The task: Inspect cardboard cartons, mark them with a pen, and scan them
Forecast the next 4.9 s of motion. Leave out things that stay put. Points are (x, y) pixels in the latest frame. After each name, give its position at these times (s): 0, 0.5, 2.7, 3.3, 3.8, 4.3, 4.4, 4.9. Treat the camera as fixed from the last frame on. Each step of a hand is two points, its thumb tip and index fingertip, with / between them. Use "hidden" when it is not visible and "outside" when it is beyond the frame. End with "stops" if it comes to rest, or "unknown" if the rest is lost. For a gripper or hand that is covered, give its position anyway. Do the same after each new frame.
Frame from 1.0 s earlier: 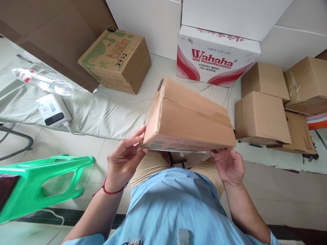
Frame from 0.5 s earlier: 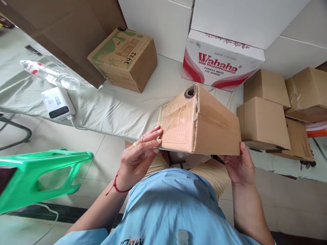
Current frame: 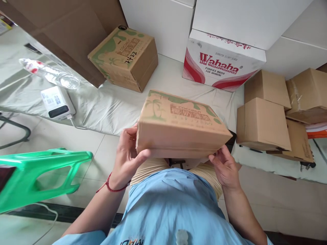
coconut-print cardboard carton: (181, 126) (184, 127) (160, 140) (179, 126) (182, 117) (183, 109) (184, 108) (188, 107)
black and translucent pen: (257, 150) (257, 150) (257, 150) (257, 150) (257, 150) (249, 148) (255, 152) (250, 160)
left hand: (152, 150)/(144, 130) (159, 157)/(148, 132) (124, 141)/(125, 123) (148, 139)/(143, 106) (165, 153)/(150, 121) unknown
right hand: (211, 155)/(214, 140) (226, 145)/(214, 143) (196, 167)/(190, 154) (207, 159)/(198, 156) (197, 146)/(189, 139) (243, 150)/(240, 147) (251, 155)/(251, 150) (254, 166)/(254, 167)

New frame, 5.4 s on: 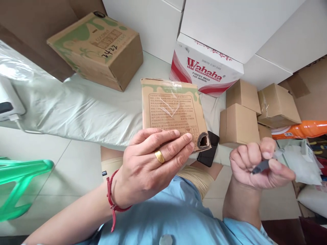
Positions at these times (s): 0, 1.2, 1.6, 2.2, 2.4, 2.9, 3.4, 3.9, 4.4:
coconut-print cardboard carton: (174, 114) (171, 113) (171, 113) (172, 113) (172, 113) (172, 113) (172, 113) (172, 113) (165, 115)
black and translucent pen: (262, 167) (249, 156) (249, 160) (253, 152) (255, 151) (255, 153) (260, 165) (253, 171) (252, 178)
left hand: (181, 153)/(196, 148) (181, 152)/(193, 147) (182, 151)/(193, 148) (182, 151)/(193, 146) (182, 151)/(193, 147) (182, 151)/(195, 148) (181, 151)/(194, 148) (181, 151)/(194, 148) (162, 154)/(176, 150)
right hand: (268, 158)/(259, 159) (212, 139)/(210, 140) (210, 145)/(210, 148) (216, 134)/(215, 138) (220, 134)/(218, 140) (222, 136)/(220, 141) (222, 144)/(221, 148) (212, 151)/(212, 152) (236, 161)/(237, 155)

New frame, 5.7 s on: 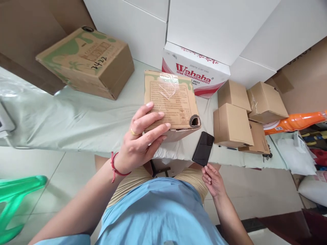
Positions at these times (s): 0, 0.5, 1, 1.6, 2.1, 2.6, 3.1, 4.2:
coconut-print cardboard carton: (170, 105) (171, 107) (171, 107) (171, 107) (171, 107) (185, 100) (187, 95) (183, 99)
black smartphone: (203, 148) (201, 158) (198, 167) (203, 166) (210, 160) (228, 156) (217, 156) (204, 141)
left hand: (165, 134)/(169, 125) (176, 170)/(179, 167) (188, 162)/(208, 166) (201, 168)/(197, 165) (143, 163)/(148, 156) (178, 124)/(180, 106) (177, 121)/(181, 107) (174, 122)/(176, 105)
right hand: (205, 167)/(206, 169) (204, 177)/(200, 176) (207, 185)/(195, 187) (210, 162)/(189, 164) (218, 158)/(199, 158) (236, 153)/(212, 145) (227, 153)/(192, 151) (213, 137)/(199, 137)

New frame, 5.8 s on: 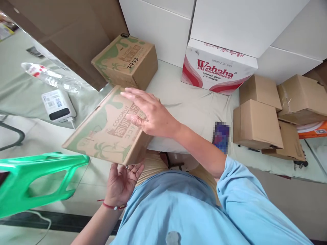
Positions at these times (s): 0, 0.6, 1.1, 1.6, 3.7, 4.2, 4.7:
coconut-print cardboard carton: (112, 127) (105, 116) (103, 101) stops
left hand: (118, 156)/(128, 158) (124, 147)/(124, 148) (130, 139)/(129, 140) (183, 134)/(184, 135) unknown
right hand: (126, 113)/(122, 95) (124, 119)/(130, 106) (199, 144)/(192, 146) (277, 152)/(286, 152) unknown

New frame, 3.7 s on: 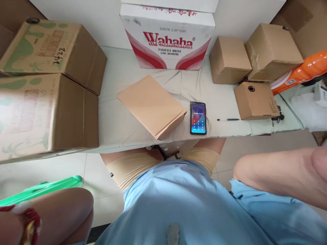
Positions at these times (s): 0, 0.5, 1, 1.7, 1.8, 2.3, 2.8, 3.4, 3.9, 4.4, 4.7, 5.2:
small plain cardboard carton: (152, 107) (152, 107) (152, 107) (164, 106) (156, 110) (165, 111) (160, 113) (144, 111) (152, 128) (155, 125) (155, 119) (142, 125)

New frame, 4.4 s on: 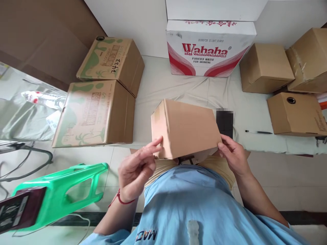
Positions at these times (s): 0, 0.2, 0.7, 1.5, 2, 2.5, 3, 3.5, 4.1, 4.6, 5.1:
small plain cardboard carton: (184, 129) (190, 125) (182, 131) (189, 146) (188, 134) (199, 132) (196, 134) (203, 126) (206, 118) (200, 113) (192, 114)
black and translucent pen: (259, 132) (259, 132) (259, 132) (259, 132) (259, 132) (259, 132) (259, 132) (259, 132) (255, 132) (315, 110) (201, 71)
right hand: (217, 144)/(213, 136) (222, 141)/(219, 131) (218, 161)/(210, 152) (228, 146)/(224, 135) (236, 134)/(213, 126) (251, 132)/(222, 128) (264, 168)/(230, 138) (256, 168)/(234, 149) (256, 134)/(255, 133) (299, 106)/(314, 111) (178, 67)/(180, 87)

